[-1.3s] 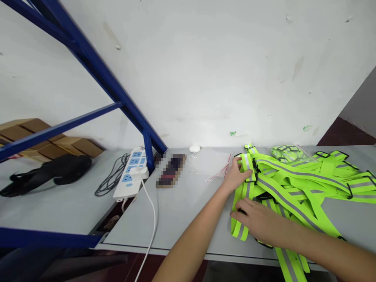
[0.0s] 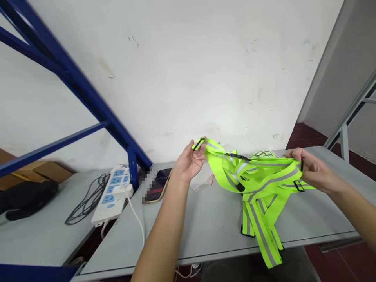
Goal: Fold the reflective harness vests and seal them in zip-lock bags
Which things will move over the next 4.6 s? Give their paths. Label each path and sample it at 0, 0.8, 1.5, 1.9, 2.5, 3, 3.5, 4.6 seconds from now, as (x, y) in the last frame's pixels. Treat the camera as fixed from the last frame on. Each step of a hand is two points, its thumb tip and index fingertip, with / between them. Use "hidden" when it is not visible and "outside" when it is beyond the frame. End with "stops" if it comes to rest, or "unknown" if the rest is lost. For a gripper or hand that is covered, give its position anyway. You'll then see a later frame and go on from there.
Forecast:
neon yellow reflective harness vest: (250, 172) (251, 169) (241, 174) (235, 169) (242, 158) (241, 172) (256, 176) (251, 176)
left hand: (194, 142)/(201, 141) (200, 157)/(208, 147) (216, 170)/(216, 177) (202, 149)/(203, 150) (191, 137)/(191, 132) (198, 170)/(192, 168) (258, 171)/(252, 168) (263, 168)/(260, 167)
right hand: (299, 173)/(300, 161) (288, 161)/(286, 155) (253, 158)/(252, 157) (243, 165)/(240, 163) (287, 144)/(272, 140) (287, 164)/(274, 161) (268, 172)/(263, 167) (263, 170)/(262, 163)

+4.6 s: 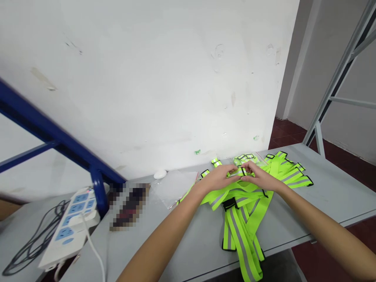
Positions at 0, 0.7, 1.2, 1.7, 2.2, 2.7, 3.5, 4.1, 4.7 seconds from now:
neon yellow reflective harness vest: (230, 186) (228, 183) (230, 182) (231, 182) (228, 186) (214, 195) (213, 192) (219, 186) (218, 186)
left hand: (241, 176)/(240, 174) (222, 160)/(221, 169) (225, 186)/(221, 163) (212, 172)/(214, 172) (190, 192)/(192, 183) (192, 199)/(191, 202) (187, 200)/(181, 203) (184, 196)/(187, 195) (183, 182)/(182, 180)
right hand: (242, 178)/(242, 170) (247, 178)/(246, 169) (250, 173)/(249, 167) (259, 177)/(259, 171) (261, 183)/(262, 172) (191, 195)/(192, 198) (210, 184)/(208, 181) (227, 163)/(228, 163) (243, 182)/(246, 177)

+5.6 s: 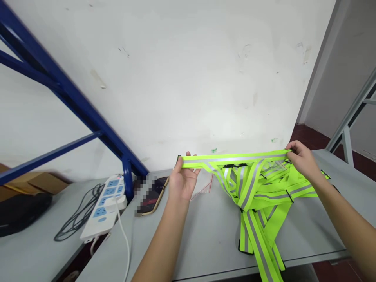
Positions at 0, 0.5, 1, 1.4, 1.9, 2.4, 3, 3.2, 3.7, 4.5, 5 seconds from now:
neon yellow reflective harness vest: (244, 172) (245, 158) (256, 134) (257, 197) (257, 204) (246, 181) (245, 184) (249, 185) (245, 175) (251, 187) (258, 140)
left hand: (182, 157)/(183, 156) (193, 139)/(196, 135) (196, 119)/(191, 118) (200, 193)/(200, 187) (215, 180)/(215, 181) (202, 166)/(202, 162) (217, 167)/(212, 171) (235, 171)/(228, 172) (207, 151)/(210, 149) (230, 180)/(232, 180) (233, 125)/(236, 128)
right hand: (288, 155)/(286, 150) (287, 144)/(285, 139) (305, 113)/(310, 116) (312, 201)/(313, 201) (306, 198)/(302, 194) (281, 160)/(281, 156) (269, 165)/(274, 159) (268, 166)/(272, 160) (276, 160)/(278, 158) (272, 181)/(261, 176) (280, 137)/(272, 136)

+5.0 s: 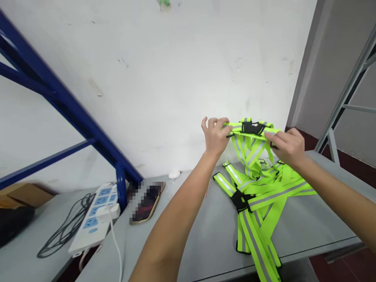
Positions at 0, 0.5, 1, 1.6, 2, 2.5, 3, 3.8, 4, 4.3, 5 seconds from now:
neon yellow reflective harness vest: (251, 143) (246, 186) (242, 191) (232, 192) (234, 191) (234, 190) (235, 191) (232, 197) (233, 196) (231, 194) (235, 188)
left hand: (228, 129)/(230, 132) (214, 177)/(219, 163) (221, 199)/(221, 214) (210, 190)/(199, 182) (209, 193)/(204, 183) (213, 196)/(200, 181) (212, 196)/(196, 181) (217, 200)/(199, 184) (216, 199)/(200, 187) (214, 197)/(200, 187) (206, 195)/(203, 188)
right hand: (271, 139)/(264, 138) (236, 230)/(237, 234) (221, 253)/(211, 233) (205, 254)/(203, 251) (208, 191)/(206, 191) (207, 185)/(209, 188) (206, 183)/(212, 177) (203, 175)/(207, 175) (204, 166)/(208, 165) (200, 164)/(203, 158) (214, 228)/(204, 229)

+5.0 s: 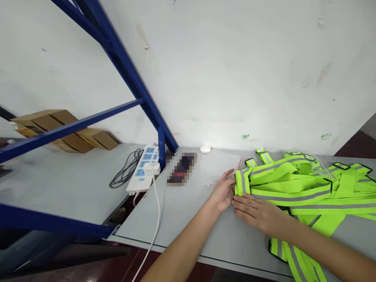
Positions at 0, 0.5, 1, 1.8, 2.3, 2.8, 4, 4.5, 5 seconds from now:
neon yellow reflective harness vest: (276, 182) (277, 179) (279, 179) (252, 159) (259, 143) (256, 145) (227, 159) (278, 177) (284, 182)
left hand: (240, 178)/(235, 169) (240, 177)/(240, 173) (240, 171)/(247, 167) (255, 158)/(250, 151) (251, 130)/(252, 129) (237, 128)/(239, 126) (201, 156)/(203, 156) (250, 168)/(247, 167) (252, 172)/(248, 167)
right hand: (247, 216)/(235, 212) (248, 199)/(244, 180) (245, 195)/(243, 170) (273, 173)/(265, 155) (338, 162)/(327, 145) (297, 185)/(297, 167) (284, 160)/(276, 156) (348, 178)/(328, 171) (346, 199)/(327, 178)

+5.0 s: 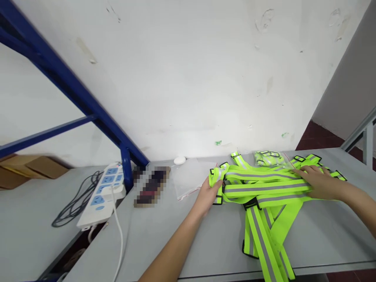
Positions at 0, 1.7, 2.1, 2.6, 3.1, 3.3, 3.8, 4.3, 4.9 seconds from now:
neon yellow reflective harness vest: (256, 183) (246, 184) (252, 191) (256, 188) (282, 185) (288, 182) (290, 191) (294, 184) (302, 174)
left hand: (224, 179)/(222, 173) (219, 187)/(222, 183) (220, 201)/(227, 187) (247, 189)/(239, 192) (281, 182)/(277, 177) (288, 178)/(284, 176) (302, 204)/(303, 175) (289, 183)/(284, 156) (297, 193)/(302, 185)
right hand: (306, 187)/(291, 171) (219, 204)/(214, 189) (222, 218)/(217, 198) (265, 195)/(258, 190) (287, 188)/(284, 181) (288, 190)/(293, 175) (286, 201)/(286, 185) (289, 193)/(289, 183) (307, 160)/(295, 154)

